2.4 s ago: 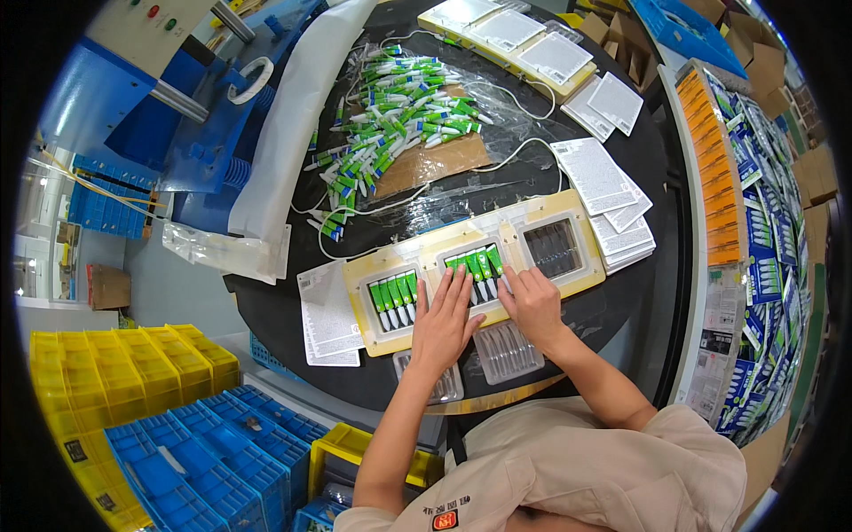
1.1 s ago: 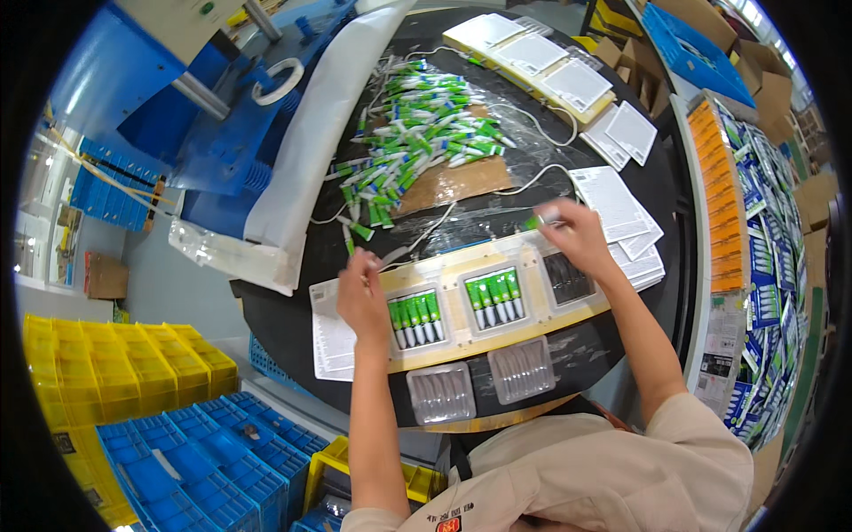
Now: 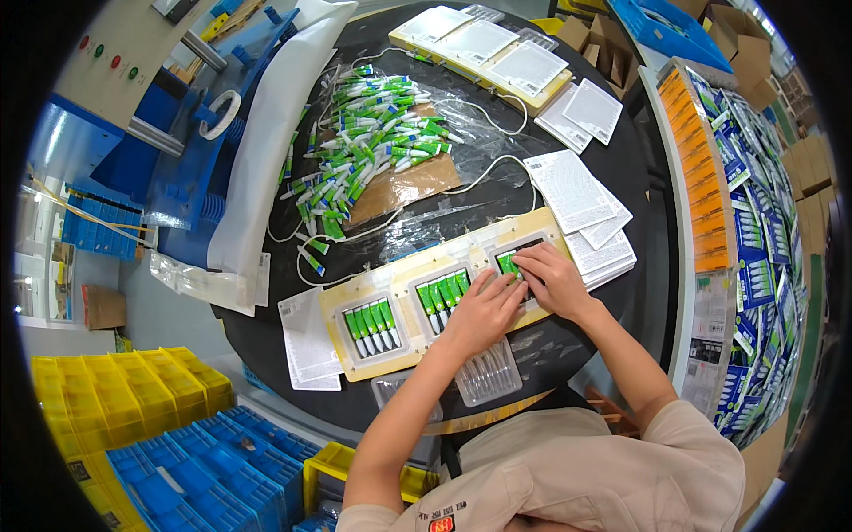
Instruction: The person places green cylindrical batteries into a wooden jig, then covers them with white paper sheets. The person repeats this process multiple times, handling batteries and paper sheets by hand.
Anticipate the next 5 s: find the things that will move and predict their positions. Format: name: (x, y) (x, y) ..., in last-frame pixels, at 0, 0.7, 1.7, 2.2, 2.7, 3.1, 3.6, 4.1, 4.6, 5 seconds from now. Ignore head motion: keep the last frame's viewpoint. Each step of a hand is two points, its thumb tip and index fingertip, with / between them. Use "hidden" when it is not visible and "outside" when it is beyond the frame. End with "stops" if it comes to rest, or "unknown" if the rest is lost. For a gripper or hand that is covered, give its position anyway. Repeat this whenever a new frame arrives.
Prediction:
green and white tube: hidden (364, 165) (537, 259) (533, 262) (530, 257) (530, 258) (528, 255) (537, 266) stops
left hand: (515, 309)/(523, 284) (325, 227)/(326, 213) (528, 285)/(526, 278) (523, 294)/(530, 274) (523, 298)/(531, 271) (516, 302)/(519, 279) (518, 304)/(522, 278) (522, 331)/(519, 308) (490, 364)/(488, 349) (493, 388)/(496, 379)
right hand: (527, 275)/(518, 262) (381, 186)/(377, 184) (545, 277)/(550, 270) (538, 282)/(540, 268) (537, 280)/(536, 263) (530, 281)/(526, 261) (532, 279)/(528, 262) (413, 228)/(409, 224) (311, 236)/(312, 227) (548, 278)/(538, 264)

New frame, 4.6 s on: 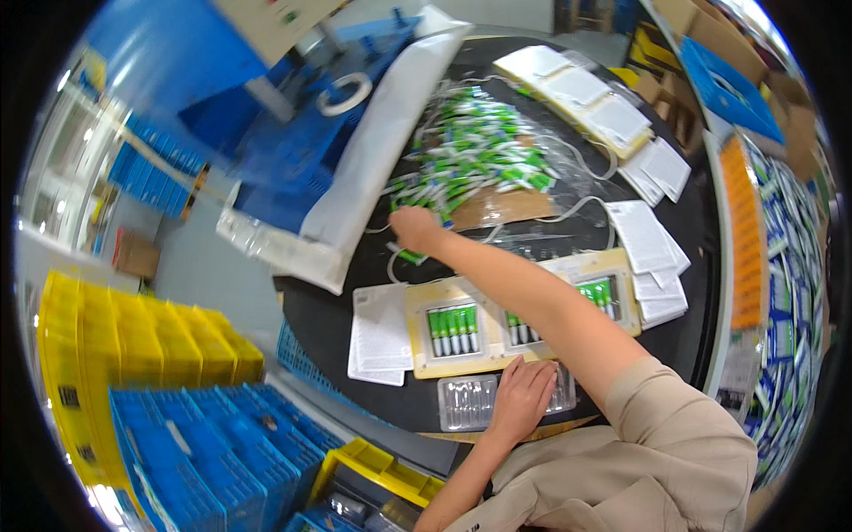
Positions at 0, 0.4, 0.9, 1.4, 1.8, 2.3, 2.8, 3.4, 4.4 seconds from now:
white paper card: (381, 325) (381, 325) (381, 325) (381, 325) (378, 324) (375, 316) (449, 331) stops
white paper card: (663, 257) (663, 257) (663, 257) (650, 243) (640, 233) (652, 247) (551, 323) (519, 344) (529, 326)
white paper card: (640, 235) (640, 235) (640, 235) (632, 232) (635, 228) (646, 243) (568, 306) (558, 321) (598, 306)
left hand: (553, 380)/(555, 366) (552, 403)/(557, 395) (524, 396)/(528, 387) (377, 367)/(351, 331) (381, 381)/(345, 332) (373, 361)/(368, 337) (443, 378)/(444, 352) (516, 379)/(499, 343) (514, 378)/(550, 361)
right hand: (397, 233)/(399, 225) (617, 309)/(613, 295) (613, 322)/(610, 310) (656, 271)/(639, 238) (656, 259)/(641, 237) (654, 286)/(656, 281) (577, 350)/(583, 345) (587, 369)/(592, 365) (582, 342)/(577, 324)

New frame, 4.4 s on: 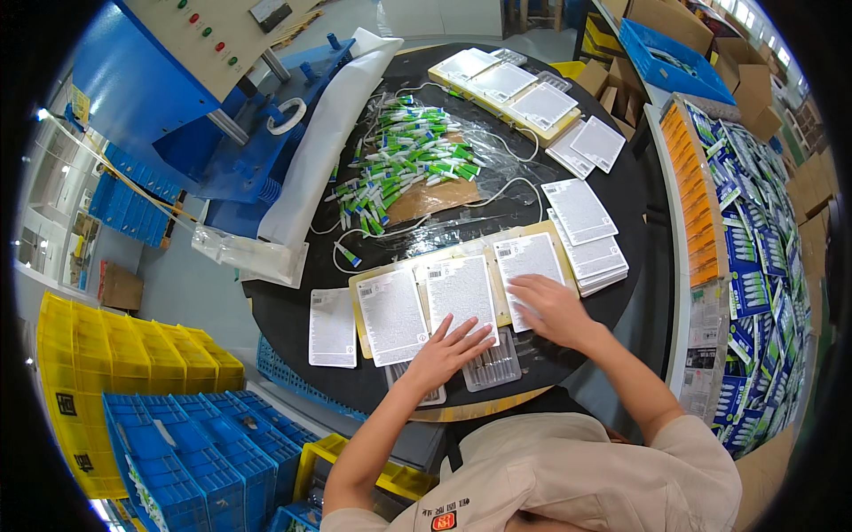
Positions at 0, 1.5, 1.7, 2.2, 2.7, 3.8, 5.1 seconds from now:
sealed blister packs: hidden hidden hidden hidden hidden (490, 275) (633, 214)
white paper card: hidden hidden hidden hidden hidden (383, 376) (326, 346)
left hand: (463, 356)/(494, 336) (412, 319)/(390, 284) (403, 354)/(370, 323) (433, 350)/(401, 318) (457, 435)/(458, 434) (297, 370)/(309, 357) (328, 350)/(318, 346)
right hand: (519, 312)/(512, 295) (515, 268)/(519, 234) (515, 281)/(515, 245) (606, 233)/(614, 213) (634, 258)/(622, 263) (512, 322)/(497, 300) (661, 229)/(657, 227)

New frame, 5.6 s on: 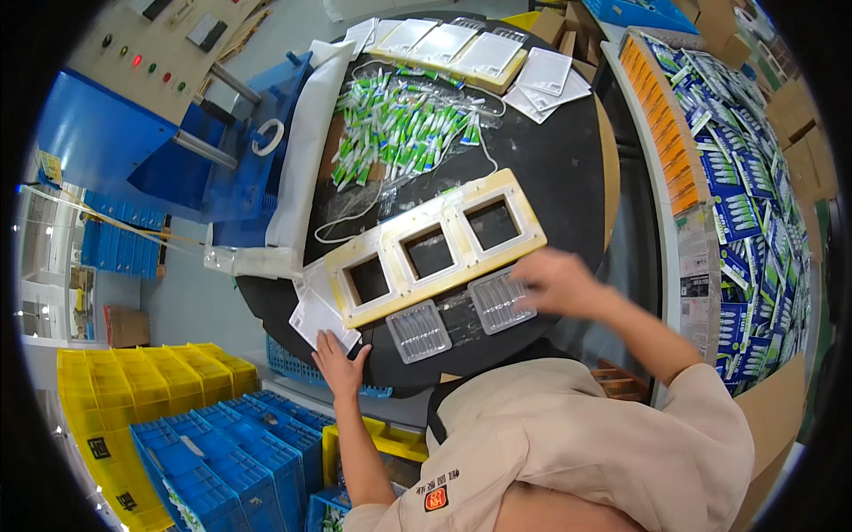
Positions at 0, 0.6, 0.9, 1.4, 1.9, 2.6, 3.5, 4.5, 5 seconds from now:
clear plastic blister tray: (418, 331) (414, 327) (413, 333) (368, 277) stops
clear plastic blister tray: (502, 299) (490, 295) (497, 296) (429, 248) (427, 251) (429, 254) (431, 254) (427, 250) (419, 245)
left hand: (361, 346)/(326, 332) (424, 360)/(420, 352) (412, 367)/(408, 365) (377, 306)/(376, 298) (442, 307)/(440, 281) (447, 294)/(443, 271) (444, 282)/(446, 279) (439, 278)/(438, 277) (416, 269)/(418, 264)
right hand: (525, 307)/(524, 282) (495, 322)/(497, 314) (505, 333)/(503, 325) (435, 277)/(437, 275) (433, 270)/(425, 265) (502, 250)/(492, 246) (475, 222)/(473, 218) (490, 247)/(482, 244) (493, 244)/(485, 237)

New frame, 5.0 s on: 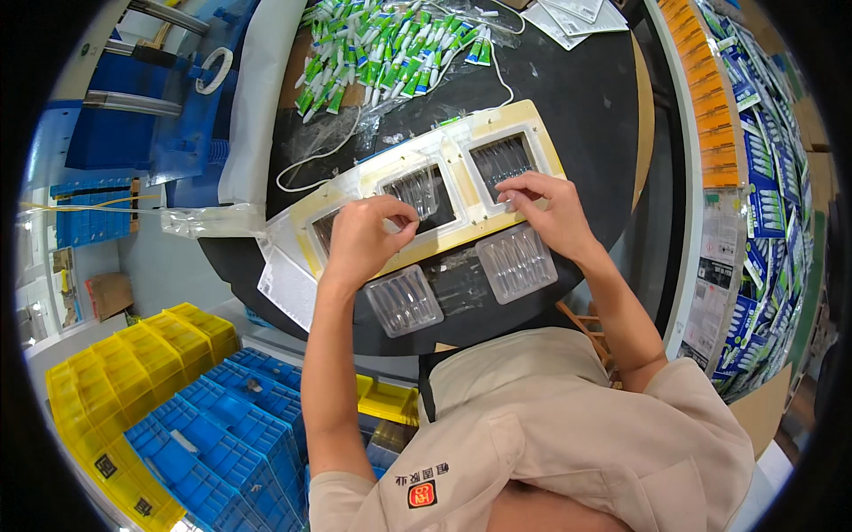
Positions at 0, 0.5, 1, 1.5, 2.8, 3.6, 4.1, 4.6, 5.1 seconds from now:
green and white tube: hidden hidden (304, 98) (291, 230) (305, 238) stops
green and white tube: hidden hidden (340, 97) (329, 214) (324, 238) stops
green and white tube: hidden hidden hidden hidden (292, 99) (322, 240) (322, 238) (325, 235) (334, 234)
green and white tube: hidden hidden hidden hidden (333, 156) (345, 235) (343, 234) (335, 227) (346, 230)
left hand: (407, 224)/(410, 217) (436, 238)/(431, 225) (332, 120)/(323, 109) (319, 247)/(304, 233) (309, 110)/(310, 108) (357, 255)/(334, 235) (344, 247)/(321, 234) (341, 249)/(324, 233) (340, 118)/(326, 111)
right hand: (509, 196)/(498, 186) (437, 216)/(416, 189) (348, 82)/(372, 89) (356, 224)/(338, 215) (362, 157)/(354, 150) (370, 240)/(359, 223) (365, 245)/(346, 226) (354, 238)/(337, 219) (353, 97)/(337, 85)

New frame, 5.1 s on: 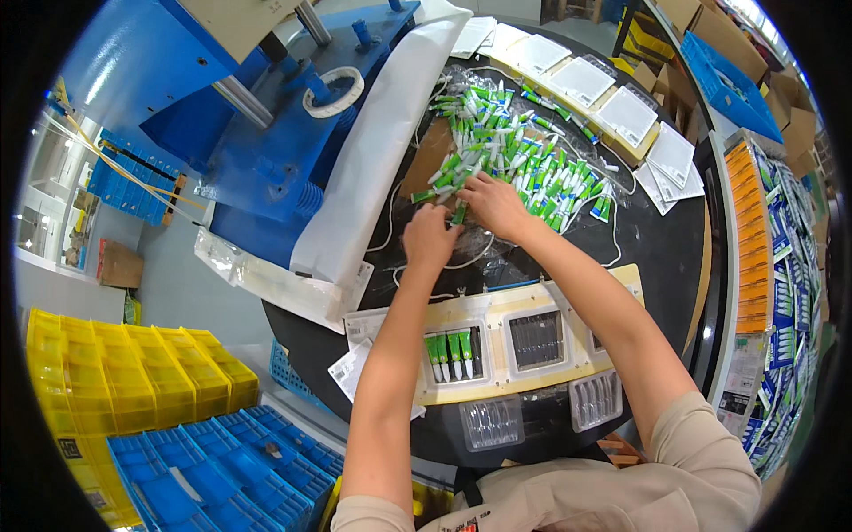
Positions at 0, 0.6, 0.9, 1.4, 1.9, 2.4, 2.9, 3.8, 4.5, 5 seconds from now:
green and white tube: (461, 209) (490, 323) (478, 340) (473, 342) (478, 347) stops
green and white tube: hidden (435, 218) (435, 218) (435, 218) (435, 218) (430, 197) (517, 329) (528, 343) stops
green and white tube: hidden hidden hidden hidden hidden (523, 261) (526, 329) (528, 341) stops
green and white tube: hidden hidden hidden hidden hidden hidden hidden (488, 216) (505, 329) (511, 343)
green and white tube: hidden hidden hidden hidden hidden hidden hidden (536, 218) (534, 318) (545, 329)
left hand: (459, 229)/(445, 215) (454, 380)/(431, 344) (458, 382)/(439, 346) (478, 390)/(468, 347) (472, 382)/(464, 337) (422, 206)/(421, 208) (506, 361)/(517, 342) (492, 225)/(483, 215) (505, 341)/(499, 324) (516, 353)/(507, 337)
right hand: (475, 211)/(463, 194) (507, 330)/(497, 319) (483, 358)/(481, 338) (482, 363)/(478, 344) (481, 314)/(476, 295) (535, 279)/(530, 262) (524, 360)/(523, 342) (537, 217)/(542, 222) (534, 313)/(538, 307) (550, 340)/(554, 327)

